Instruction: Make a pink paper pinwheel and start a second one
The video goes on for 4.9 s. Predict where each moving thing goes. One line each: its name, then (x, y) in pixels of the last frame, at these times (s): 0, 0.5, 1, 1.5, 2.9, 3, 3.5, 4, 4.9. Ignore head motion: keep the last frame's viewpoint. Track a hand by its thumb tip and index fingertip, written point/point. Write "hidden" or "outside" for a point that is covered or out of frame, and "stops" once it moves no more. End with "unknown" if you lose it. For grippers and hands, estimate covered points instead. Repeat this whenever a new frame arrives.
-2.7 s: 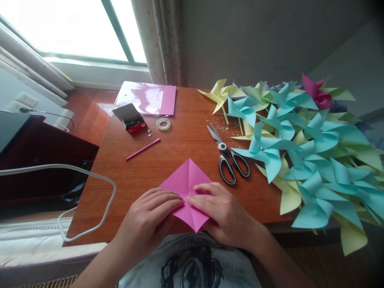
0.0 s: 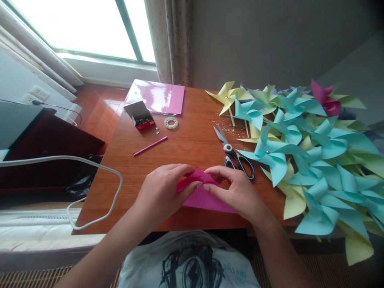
pink paper sheet: (203, 194) (207, 207) (207, 210) (207, 212) stops
left hand: (197, 182)/(193, 177) (203, 189)/(203, 195) (205, 190)/(201, 198) (203, 191)/(201, 200) (199, 192)/(199, 201) (199, 192)/(199, 201) (199, 192)/(200, 202) (198, 192)/(199, 201) (199, 190)/(203, 192)
right hand: (203, 186)/(200, 177) (209, 183)/(207, 185) (208, 184)/(206, 188) (208, 185)/(207, 190) stops

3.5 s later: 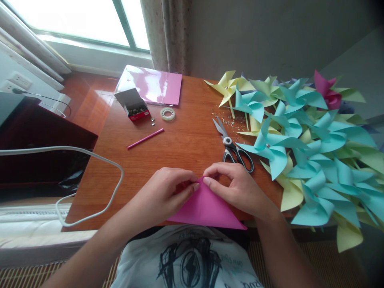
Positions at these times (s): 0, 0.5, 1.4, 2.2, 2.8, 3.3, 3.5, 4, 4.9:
pink paper sheet: (203, 208) (204, 208) (204, 209) (200, 175) (194, 176) (188, 170) stops
left hand: (197, 186)/(198, 196) (197, 186)/(197, 195) (197, 184)/(202, 186) (208, 174)/(201, 166) (169, 202)/(176, 190) (188, 206)/(196, 186) stops
right hand: (205, 180)/(203, 185) (205, 180)/(204, 184) (205, 179)/(205, 185) (221, 162)/(221, 166) (202, 156)/(201, 160) (194, 152)/(193, 156) (194, 152)/(192, 156) (195, 153)/(195, 152) (192, 155)/(194, 154)

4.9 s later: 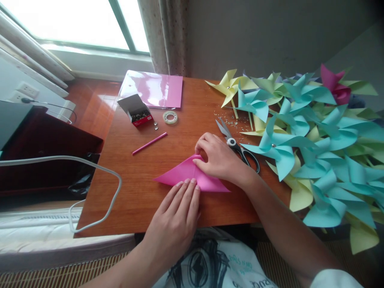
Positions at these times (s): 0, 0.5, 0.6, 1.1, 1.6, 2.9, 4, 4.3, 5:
pink paper sheet: (193, 173) (193, 173) (193, 173) (194, 173) (194, 173) (195, 177) (200, 194) (200, 194) (199, 185)
left hand: (196, 209)/(201, 189) (196, 210)/(201, 189) (196, 209)/(201, 189) (196, 210)/(201, 189) (196, 210)/(201, 188) (195, 210)/(205, 190) (198, 175)/(197, 177) (198, 175)/(197, 177) (189, 167)/(190, 161)
right hand: (197, 158)/(198, 157) (196, 162)/(197, 158) (196, 161)/(196, 157) (200, 157)/(196, 159) (200, 156)/(196, 159) (200, 158)/(198, 161) (200, 170)/(199, 171) (201, 170)/(199, 171) (200, 162)/(199, 164)

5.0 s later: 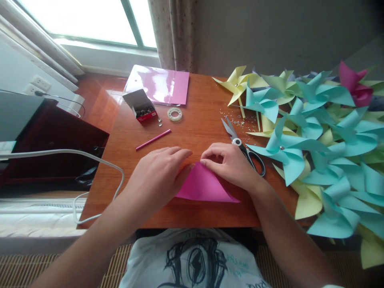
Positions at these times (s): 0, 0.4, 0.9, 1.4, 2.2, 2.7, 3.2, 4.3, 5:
pink paper sheet: (201, 185) (203, 179) (202, 176) (204, 177) (198, 177) (200, 176) (199, 175) (200, 180) (200, 178)
left hand: (191, 166)/(192, 159) (199, 197)/(206, 173) (201, 197)/(205, 173) (201, 203)/(206, 176) (220, 243)/(214, 193) (215, 231)/(212, 192) (216, 230)/(213, 192) (157, 223)/(166, 194) (196, 239)/(190, 202)
right hand: (203, 161)/(202, 163) (203, 157)/(201, 160) (203, 155)/(202, 157) (202, 157)/(202, 160) (203, 157)/(202, 160) (206, 161)/(208, 158) (235, 193)/(230, 190) (223, 211)/(219, 195) (218, 190)/(222, 173)

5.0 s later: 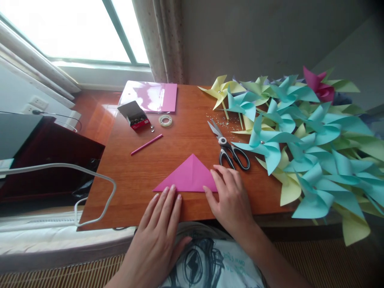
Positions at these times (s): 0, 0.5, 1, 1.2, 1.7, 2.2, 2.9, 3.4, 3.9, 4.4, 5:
pink paper sheet: (191, 176) (190, 176) (212, 158) (211, 160) (220, 188) (220, 191) (220, 195) (222, 196) (211, 190) (213, 183) (218, 181)
left hand: (190, 233)/(183, 197) (187, 224)/(185, 192) (198, 184)/(200, 179) (206, 171)/(205, 169) (214, 183)/(208, 184) (211, 183)/(207, 183) (209, 188)/(206, 184) (210, 194)/(211, 190) (207, 185)/(207, 180) (205, 180)/(203, 184) (199, 178)/(198, 180)
right hand: (208, 185)/(210, 170) (212, 186)/(209, 178) (227, 177)/(232, 164) (221, 182)/(225, 171) (246, 176)/(234, 162) (228, 167)/(226, 169) (216, 172)/(215, 175) (218, 171)/(209, 179) (214, 189)/(208, 181) (219, 177)/(215, 173) (228, 167)/(225, 171)

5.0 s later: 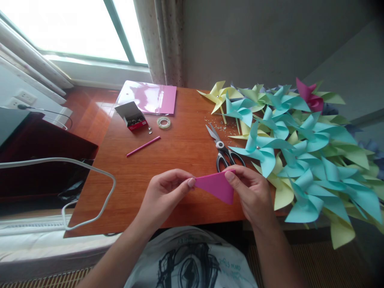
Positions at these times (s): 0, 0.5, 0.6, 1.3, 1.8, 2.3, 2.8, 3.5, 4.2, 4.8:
pink paper sheet: (216, 186) (210, 197) (211, 198) (209, 193) (210, 194) (202, 185) (200, 178) (214, 154) (204, 136) (198, 131)
black and white scissors: (223, 152) (223, 152) (223, 152) (223, 152) (223, 152) (223, 152) (223, 152) (223, 152) (222, 149) (241, 139)
left hand: (198, 182)/(196, 184) (205, 190)/(206, 191) (207, 189)/(207, 192) (204, 184)/(204, 188) (204, 184)/(203, 188) (196, 175)/(196, 179) (194, 168)/(194, 171) (214, 157)/(211, 163) (205, 138)/(202, 142) (196, 133)/(195, 134)
right hand: (226, 172)/(223, 176) (210, 183)/(209, 190) (210, 183)/(209, 190) (214, 181)/(213, 182) (215, 179)/(213, 183) (211, 182)/(214, 193) (213, 183)/(216, 196) (222, 171)/(219, 179) (225, 164)/(229, 155) (222, 165)/(225, 165)

